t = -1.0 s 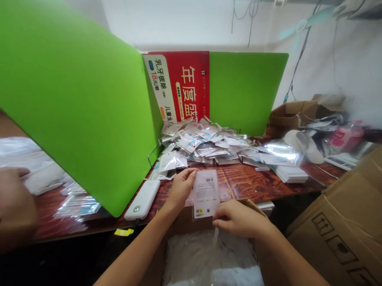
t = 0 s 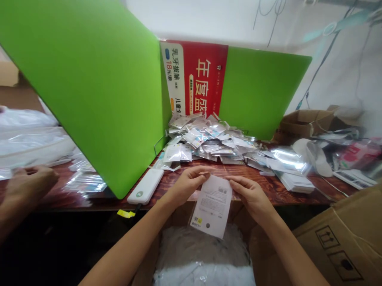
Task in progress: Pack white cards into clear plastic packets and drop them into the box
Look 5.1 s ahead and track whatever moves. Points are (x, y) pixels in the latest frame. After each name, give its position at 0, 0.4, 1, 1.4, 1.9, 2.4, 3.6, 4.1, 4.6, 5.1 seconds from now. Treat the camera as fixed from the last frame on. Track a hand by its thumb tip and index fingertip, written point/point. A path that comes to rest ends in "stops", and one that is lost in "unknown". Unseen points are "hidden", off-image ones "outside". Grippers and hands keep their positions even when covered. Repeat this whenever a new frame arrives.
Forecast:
white card in clear packet: (212, 207) (211, 208) (214, 200) (215, 197) (218, 197) (224, 224) hidden hidden hidden hidden
white card in clear packet: hidden hidden hidden hidden (198, 158) (198, 158) (197, 160) (201, 158) (215, 171) (204, 166)
left hand: (211, 176)/(214, 172) (209, 177)/(210, 178) (207, 178)/(209, 181) (210, 178)/(213, 168) (219, 200)/(214, 169) (216, 227)/(225, 187) (200, 163)/(192, 159) (201, 164)/(198, 161) (209, 177)/(216, 165) (190, 170)/(201, 157)
right hand: (229, 182)/(225, 178) (233, 189)/(227, 184) (232, 191)/(226, 182) (240, 186)/(229, 179) (229, 185)/(230, 175) (224, 194)/(231, 202) (217, 186)/(212, 189) (211, 172)/(214, 166) (217, 173)/(218, 168) (219, 177)/(215, 175)

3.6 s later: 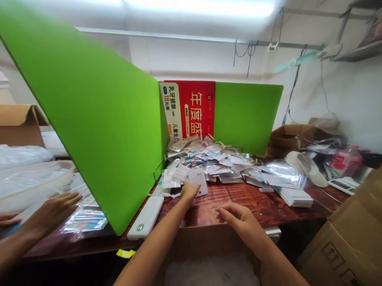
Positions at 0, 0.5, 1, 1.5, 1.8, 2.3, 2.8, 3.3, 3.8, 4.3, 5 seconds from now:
white card in clear packet: (198, 182) (201, 181) (216, 194) (205, 189) (207, 194) (216, 204) (214, 207) (209, 209) (213, 241) (208, 243) (212, 228)
white adhesive backing strip: hidden hidden hidden hidden (213, 193) (225, 206) hidden hidden hidden hidden (235, 192)
left hand: (200, 185)/(192, 182) (202, 186)/(198, 184) (210, 200)/(216, 187) (191, 194)/(201, 179) (194, 194)/(203, 182) (203, 198)/(213, 188) (221, 205)/(221, 209) (208, 195)/(211, 181) (213, 210)/(222, 199) (208, 216)/(221, 202) (211, 206)/(217, 195)
right hand: (219, 209)/(214, 213) (212, 195)/(214, 187) (217, 195)/(218, 190) (220, 199)/(216, 198) (215, 208)/(205, 201) (218, 214)/(203, 200) (223, 199)/(219, 197) (217, 198)/(214, 186) (218, 199)/(214, 198) (219, 201)/(217, 204) (243, 186)/(244, 190)

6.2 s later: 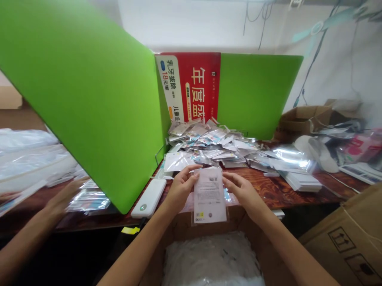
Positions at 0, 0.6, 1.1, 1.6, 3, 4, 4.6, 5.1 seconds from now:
white card in clear packet: (209, 195) (216, 205) (213, 210) (213, 208) (246, 239) hidden hidden hidden
white card in clear packet: hidden hidden hidden hidden (224, 188) (223, 192) (219, 186) (213, 183)
left hand: (202, 174)/(202, 168) (212, 180)/(213, 172) (206, 182)/(209, 179) (204, 181)/(207, 182) (222, 192)/(221, 171) (221, 190)/(213, 180) (216, 183)/(215, 174) (210, 177)/(205, 168)
right hand: (221, 178)/(218, 175) (230, 178)/(229, 176) (232, 185)/(229, 181) (236, 183)/(228, 183) (241, 198)/(247, 207) (232, 139)/(232, 139) (225, 138)/(226, 139) (231, 148)/(232, 148)

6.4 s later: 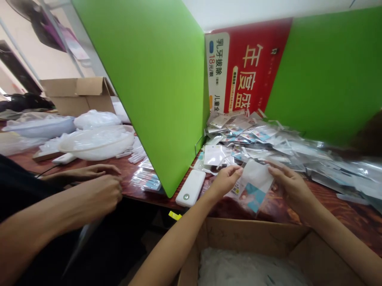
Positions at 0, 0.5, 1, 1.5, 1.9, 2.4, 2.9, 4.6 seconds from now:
white card in clear packet: (252, 186) (263, 194) (278, 203) (280, 199) (284, 210) (282, 223) (281, 221) (271, 224)
white adhesive backing strip: hidden hidden hidden (317, 170) (307, 182) (319, 205) (317, 204) (313, 218)
left hand: (245, 171)/(245, 172) (258, 173)/(254, 177) (284, 171)/(271, 187) (281, 163)/(264, 179) (285, 176)/(262, 188) (283, 186)/(262, 197) (282, 185)/(260, 195) (281, 191)/(263, 204)
right hand: (267, 168)/(264, 162) (285, 175)/(274, 170) (298, 192)/(285, 176) (338, 177)/(314, 170) (344, 163)/(335, 175) (319, 180)/(309, 186) (311, 195)/(301, 189) (289, 230)/(270, 212)

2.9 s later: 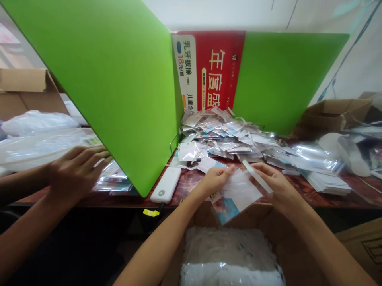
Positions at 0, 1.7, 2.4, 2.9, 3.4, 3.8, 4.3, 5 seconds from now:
white card in clear packet: (235, 195) (230, 200) (237, 193) (235, 184) (241, 183) (234, 184) (239, 184) (231, 183)
white adhesive backing strip: (257, 177) (256, 188) (268, 188) (269, 189) (277, 189) (271, 191) (277, 194) (266, 185)
left hand: (236, 167)/(223, 180) (235, 172)/(226, 186) (221, 155)/(221, 169) (224, 157)/(222, 163) (227, 155)/(227, 171) (222, 156)/(226, 165) (225, 154)/(225, 168) (222, 159)/(220, 171)
right hand: (251, 170)/(249, 168) (239, 200)/(230, 191) (241, 192)/(235, 188) unknown

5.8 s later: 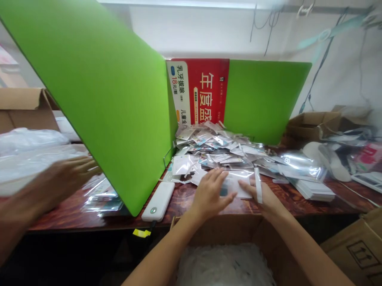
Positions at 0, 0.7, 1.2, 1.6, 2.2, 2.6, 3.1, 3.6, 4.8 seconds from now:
white card in clear packet: (237, 184) (228, 178) (230, 205) (229, 214) (227, 225) (226, 233) (215, 191) (218, 190) (233, 215)
white adhesive backing strip: (258, 184) hidden hidden hidden hidden hidden (281, 186) (250, 240) hidden
left hand: (232, 192)/(227, 173) (232, 188)/(236, 184) (231, 188)/(235, 200) unknown
right hand: (237, 182)/(236, 186) (239, 182)/(235, 169) (235, 184)/(234, 178) unknown

